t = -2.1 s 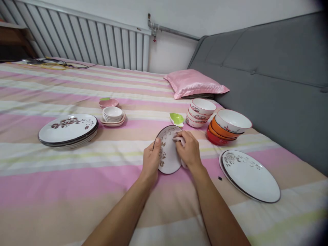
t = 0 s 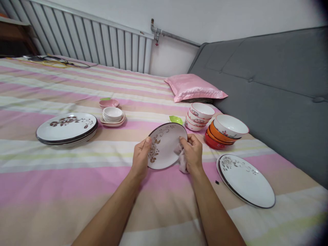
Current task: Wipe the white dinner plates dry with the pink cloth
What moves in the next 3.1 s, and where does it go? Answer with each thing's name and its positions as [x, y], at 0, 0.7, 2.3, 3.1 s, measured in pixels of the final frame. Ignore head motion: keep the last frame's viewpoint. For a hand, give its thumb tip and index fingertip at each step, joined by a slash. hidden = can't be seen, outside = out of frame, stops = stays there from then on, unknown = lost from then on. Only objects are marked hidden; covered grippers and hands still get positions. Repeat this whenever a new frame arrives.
white floral plate: [167, 146] [158, 144] [178, 147] [175, 155]
pink cloth: [182, 157] [182, 152] [163, 147] [177, 148]
left hand: [150, 136]/[159, 136] [140, 133]/[150, 131] [176, 162]/[178, 154] [175, 161]/[179, 163]
right hand: [182, 137]/[183, 141] [179, 139]/[181, 137] [173, 160]/[168, 159] [175, 144]/[173, 147]

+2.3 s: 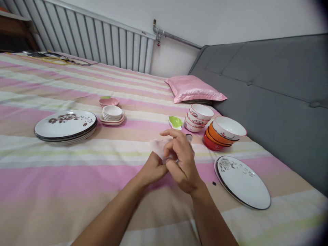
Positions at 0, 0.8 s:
white floral plate: [177, 147] [173, 155]
pink cloth: [161, 147] [175, 148]
left hand: [174, 161]/[177, 154] [173, 161]/[177, 163]
right hand: [171, 160]/[166, 158] [173, 144]/[171, 147]

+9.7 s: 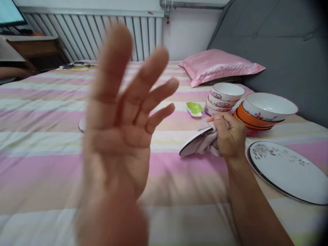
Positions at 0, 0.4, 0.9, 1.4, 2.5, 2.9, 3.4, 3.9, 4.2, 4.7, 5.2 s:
white floral plate: [197, 141] [197, 140] [187, 134] [186, 133] [194, 134] [194, 136] [193, 139] [194, 139] [197, 135] [197, 139] [198, 137]
pink cloth: [209, 140] [208, 140] [197, 133] [227, 120] [207, 127] [204, 125] [202, 130] [203, 132] [221, 129] [211, 131] [212, 136]
right hand: [217, 117]/[208, 122] [218, 116]/[209, 121] [205, 133]/[201, 109] [234, 119]/[245, 98] [210, 127]/[207, 113] [207, 133]/[201, 125] [210, 142]/[206, 129] [201, 131]/[207, 130] [232, 114]/[227, 116] [225, 113]/[214, 109] [222, 116]/[224, 105]

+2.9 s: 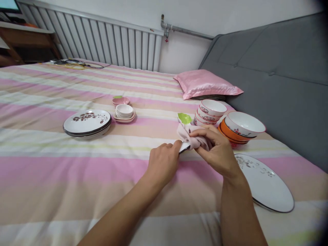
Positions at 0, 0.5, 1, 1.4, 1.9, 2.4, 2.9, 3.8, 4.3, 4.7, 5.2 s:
white floral plate: [183, 146] [182, 148] [183, 149] [186, 145] [186, 149] [187, 147] [186, 146] [192, 153] [188, 149] [189, 150] [181, 155]
pink cloth: [192, 136] [191, 141] [191, 142] [206, 141] [198, 142] [199, 147] [193, 145] [195, 148] [198, 144] [199, 148] [184, 152]
left hand: [173, 152]/[177, 149] [173, 152]/[176, 151] [175, 152]/[177, 151] [173, 152]/[177, 147] [176, 154]/[180, 151] [179, 153]/[181, 147] [178, 153]/[180, 147] [182, 156]/[184, 153] [174, 155]/[179, 153] [176, 155]/[180, 149] [174, 154]/[175, 156]
right hand: [194, 143]/[189, 136] [196, 152]/[194, 140] [189, 142]/[195, 141] [216, 128]/[211, 130] [210, 128]/[201, 123] [208, 129]/[210, 120] [203, 149]/[191, 131] [202, 149]/[188, 139] [196, 147]/[196, 129] [198, 150]/[188, 141] [190, 151]/[178, 146]

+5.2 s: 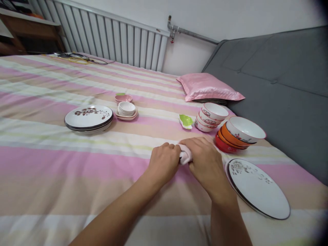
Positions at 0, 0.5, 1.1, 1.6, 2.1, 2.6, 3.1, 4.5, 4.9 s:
white floral plate: [182, 156] [189, 151] [188, 147] [184, 146] [187, 147] [186, 149] [189, 147] [186, 147] [190, 152]
pink cloth: [186, 154] [199, 151] [199, 150] [194, 151] [195, 153] [196, 154] [202, 150] [198, 154] [204, 153]
left hand: [174, 155]/[175, 156] [175, 154]/[177, 155] [167, 149]/[166, 154] [172, 138]/[168, 141] [180, 146]/[178, 148] [178, 153]/[179, 145] [168, 147]/[169, 149] [176, 151]/[179, 142] [172, 152]/[172, 154]
right hand: [191, 153]/[180, 147] [198, 152]/[188, 144] [196, 150]/[193, 141] [193, 150]/[188, 141] [196, 156]/[185, 147] [200, 156]/[186, 146] [200, 151]/[197, 141] [203, 155]/[192, 145] [209, 154]/[199, 141]

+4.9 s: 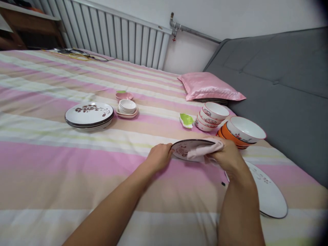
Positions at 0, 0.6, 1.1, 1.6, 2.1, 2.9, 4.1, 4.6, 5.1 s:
pink cloth: [205, 151] [200, 151] [199, 151] [201, 150] [203, 149] [197, 150] [195, 142] [199, 146] [200, 146]
left hand: [172, 150]/[172, 152] [177, 140]/[179, 139] [190, 148]/[191, 146] [173, 145]/[172, 140] [167, 145]/[170, 148] [176, 140]/[180, 140] [170, 144]/[173, 143] [172, 146]/[173, 147] [175, 148]/[175, 149]
right hand: [209, 152]/[200, 139] [200, 151]/[191, 142] [195, 153]/[184, 146] [203, 152]/[195, 140] [199, 148]/[199, 139] [197, 152]/[188, 142] [201, 139]/[201, 131] [212, 133]/[201, 131] [219, 131]/[204, 134]

